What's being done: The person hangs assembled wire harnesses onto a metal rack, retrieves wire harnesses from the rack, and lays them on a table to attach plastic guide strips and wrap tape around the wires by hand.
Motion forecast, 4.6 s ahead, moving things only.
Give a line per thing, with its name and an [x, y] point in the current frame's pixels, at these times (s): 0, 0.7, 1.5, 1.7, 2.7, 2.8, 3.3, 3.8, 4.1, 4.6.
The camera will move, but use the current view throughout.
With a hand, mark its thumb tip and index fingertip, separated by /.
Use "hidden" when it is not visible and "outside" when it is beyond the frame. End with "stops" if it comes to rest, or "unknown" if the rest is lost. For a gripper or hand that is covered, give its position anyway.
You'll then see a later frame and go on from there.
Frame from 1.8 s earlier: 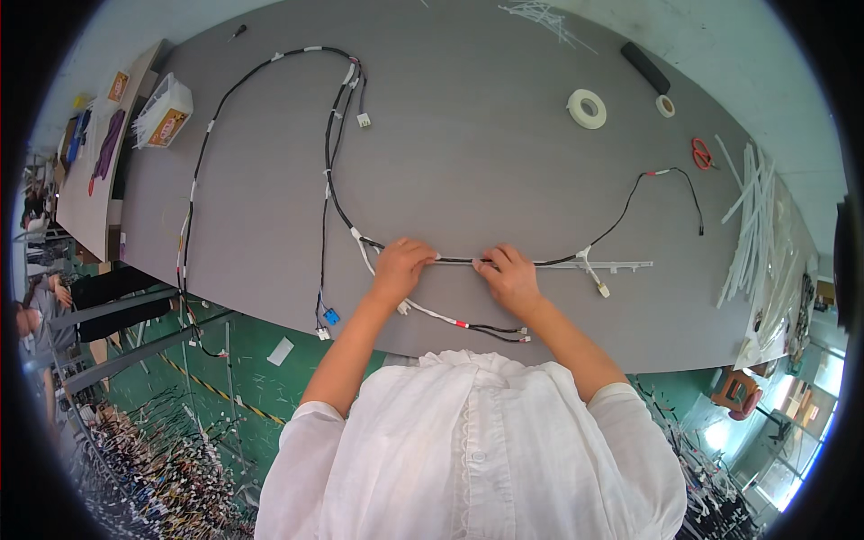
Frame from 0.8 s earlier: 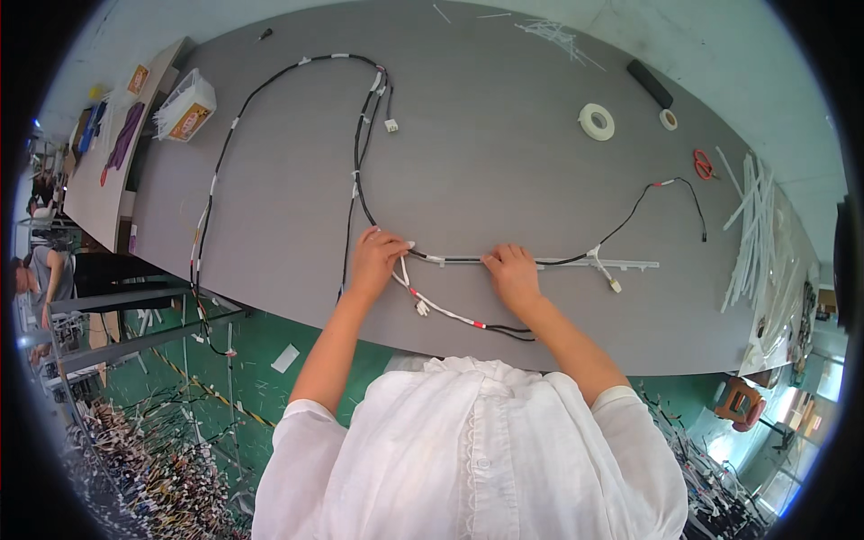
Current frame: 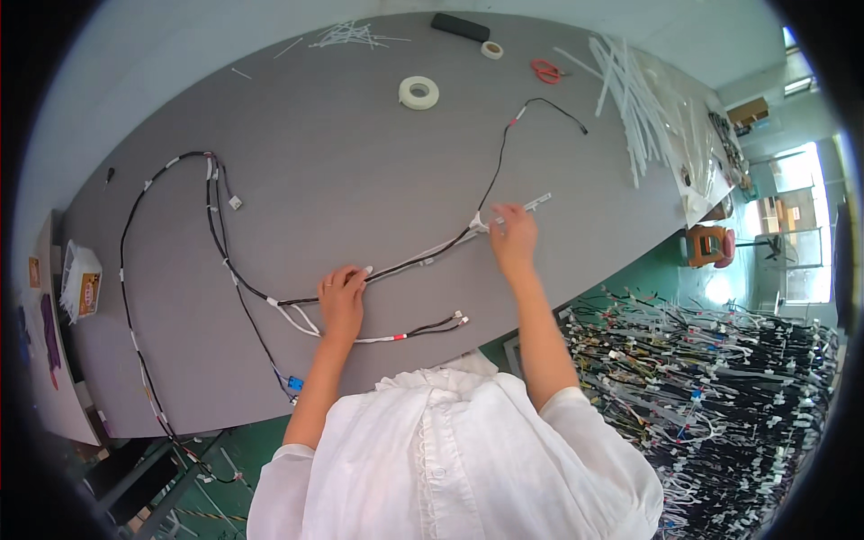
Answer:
black wire harness with connectors: [271, 301] [282, 296] [270, 303] [270, 305] [293, 284] [303, 277] [324, 275] [299, 276] [292, 284] [271, 303]
long white plastic guide strip: [439, 250] [439, 250] [448, 245] [450, 243] [458, 236] [459, 236] [469, 235] [460, 241] [452, 243] [436, 268]
left hand: [369, 284]/[372, 269] [430, 259]/[436, 244] [448, 254]/[460, 241] [449, 252]/[462, 239] [472, 237]/[478, 224] [467, 239]/[474, 229] [458, 247]/[476, 234] [460, 247]/[478, 233] [474, 235]/[478, 222] [501, 241]/[499, 245]
right hand: [480, 227]/[481, 220] [469, 238]/[471, 242] [470, 237]/[471, 249] [472, 240]/[472, 252] [517, 202]/[513, 199] [525, 203]/[523, 200] [537, 197]/[540, 198] [537, 202]/[544, 201] [525, 203]/[524, 186] [511, 237]/[509, 227]

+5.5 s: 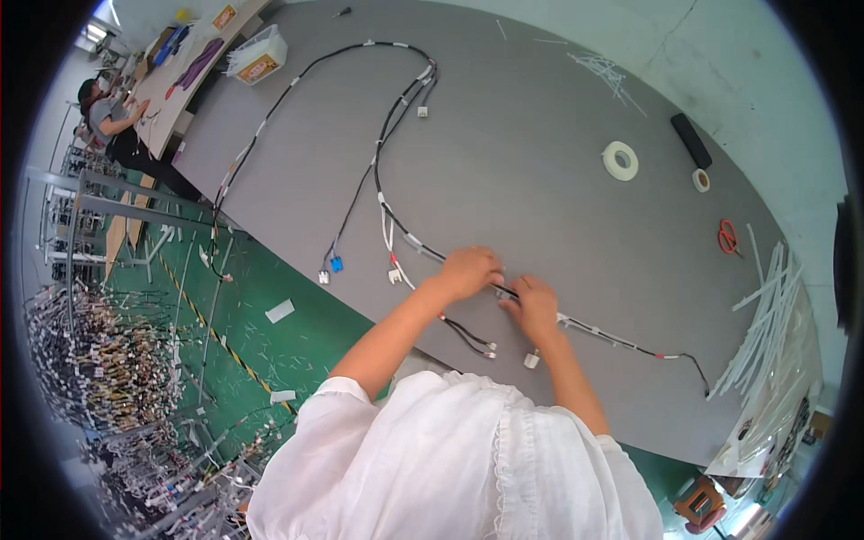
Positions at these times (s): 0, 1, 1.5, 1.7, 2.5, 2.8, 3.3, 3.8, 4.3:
black wire harness with connectors: [381, 198] [396, 203] [392, 204] [386, 210] [402, 219] [415, 211] [431, 207] [431, 210] [412, 216]
long white plastic guide strip: [527, 302] [525, 316] [521, 309] [527, 297] [485, 268] [517, 269] [501, 254] [550, 279] [552, 285]
small white cable tie: [501, 28] [501, 28] [501, 28] [501, 28] [491, 95] [488, 156] [500, 173] [491, 190] [457, 238]
left hand: [498, 274]/[502, 265] [437, 245]/[441, 240] [424, 242]/[429, 246] [419, 247]/[424, 251] [441, 249]/[447, 251] [451, 240]/[456, 244] [464, 237]/[467, 242] [464, 237]/[470, 243] [443, 253]/[450, 251]
right hand: [503, 307]/[513, 285] [515, 312]/[520, 312] [518, 308]/[519, 307] [528, 255]/[525, 256] [506, 117]/[503, 108] [506, 162]/[505, 158] [516, 180]/[517, 172] [506, 206]/[510, 195] [467, 259]/[470, 257]

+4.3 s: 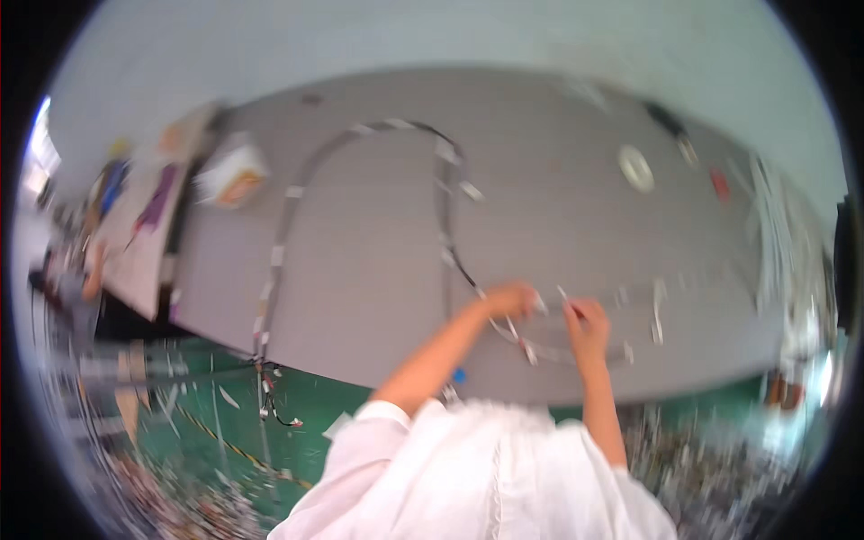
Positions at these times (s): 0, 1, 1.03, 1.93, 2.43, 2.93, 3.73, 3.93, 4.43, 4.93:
small white cable tie: [566, 297] [557, 321] [555, 318] [543, 316] [548, 308] [544, 309] [538, 304] [536, 305] [531, 310] [529, 307]
left hand: [526, 312]/[529, 307] [529, 308]/[533, 311] [528, 308]/[533, 311] [529, 309]/[530, 316] [529, 311]/[530, 308] [532, 309]/[532, 306] [530, 312]/[532, 307] [528, 316]/[529, 312] [522, 322]/[522, 318] [517, 326]/[514, 320]
right hand: [567, 309]/[569, 306] [543, 325]/[549, 321] [543, 325]/[548, 321] [538, 325]/[539, 324] [543, 315]/[535, 318] [540, 317]/[543, 324] [544, 299]/[549, 298] [534, 295]/[537, 299] [533, 308]/[534, 308] [522, 313]/[525, 312]

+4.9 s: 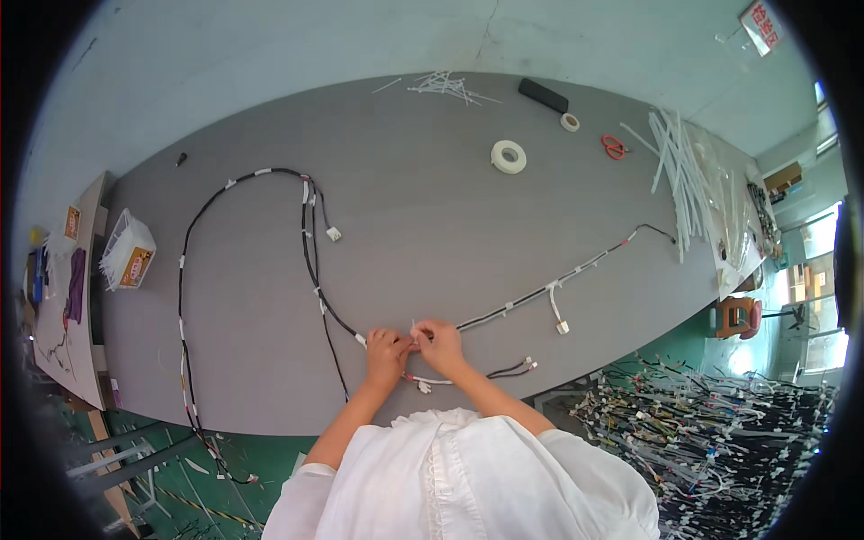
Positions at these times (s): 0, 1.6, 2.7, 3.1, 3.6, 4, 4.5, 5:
long white plastic guide strip: [520, 301] [513, 302] [524, 302] [525, 304] [529, 302] [529, 304] [532, 306] [525, 319]
small white cable tie: [387, 85] [585, 276] [559, 300] [558, 297] [562, 295] [559, 296] [551, 292] [547, 309]
left hand: [414, 347]/[409, 342] [422, 335]/[417, 309] [534, 298]/[530, 304] [538, 300]/[535, 302] [541, 297]/[538, 296] [540, 298]/[537, 298] [538, 306]/[537, 306] [530, 315]/[527, 323]
right hand: [414, 334]/[417, 332] [579, 277]/[577, 274] [544, 315]/[543, 310] [548, 312]/[545, 301] [550, 305]/[549, 306] [549, 306]/[551, 308] [551, 291]/[553, 286] [549, 314]/[548, 311]

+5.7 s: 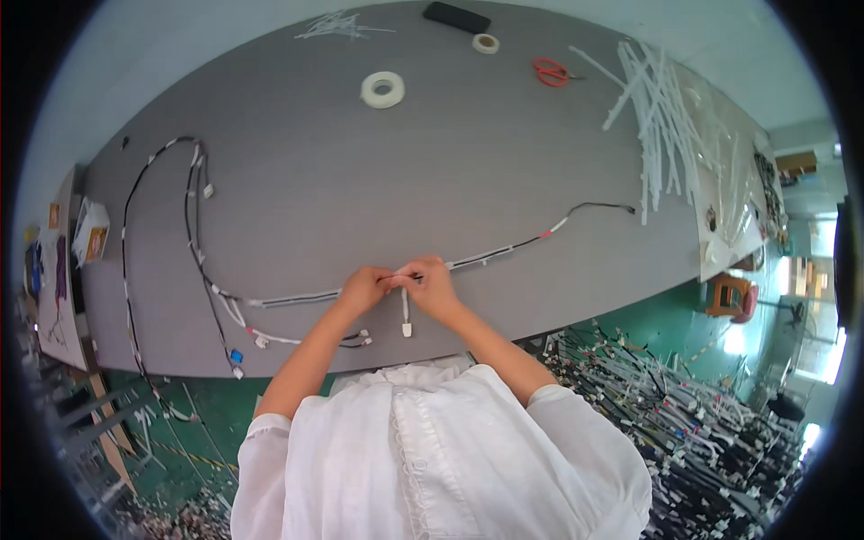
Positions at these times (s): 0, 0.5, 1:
black wire harness with connectors: [216, 289] [224, 285] [260, 242]
long white plastic guide strip: [386, 279] [350, 302] [350, 302]
small white cable tie: [397, 277] [425, 282] [425, 282]
left hand: [398, 281]/[395, 286] [287, 272]/[282, 252] [155, 326]/[147, 324]
right hand: [398, 282]/[404, 281] [381, 240]/[381, 226] [212, 263]/[226, 245]

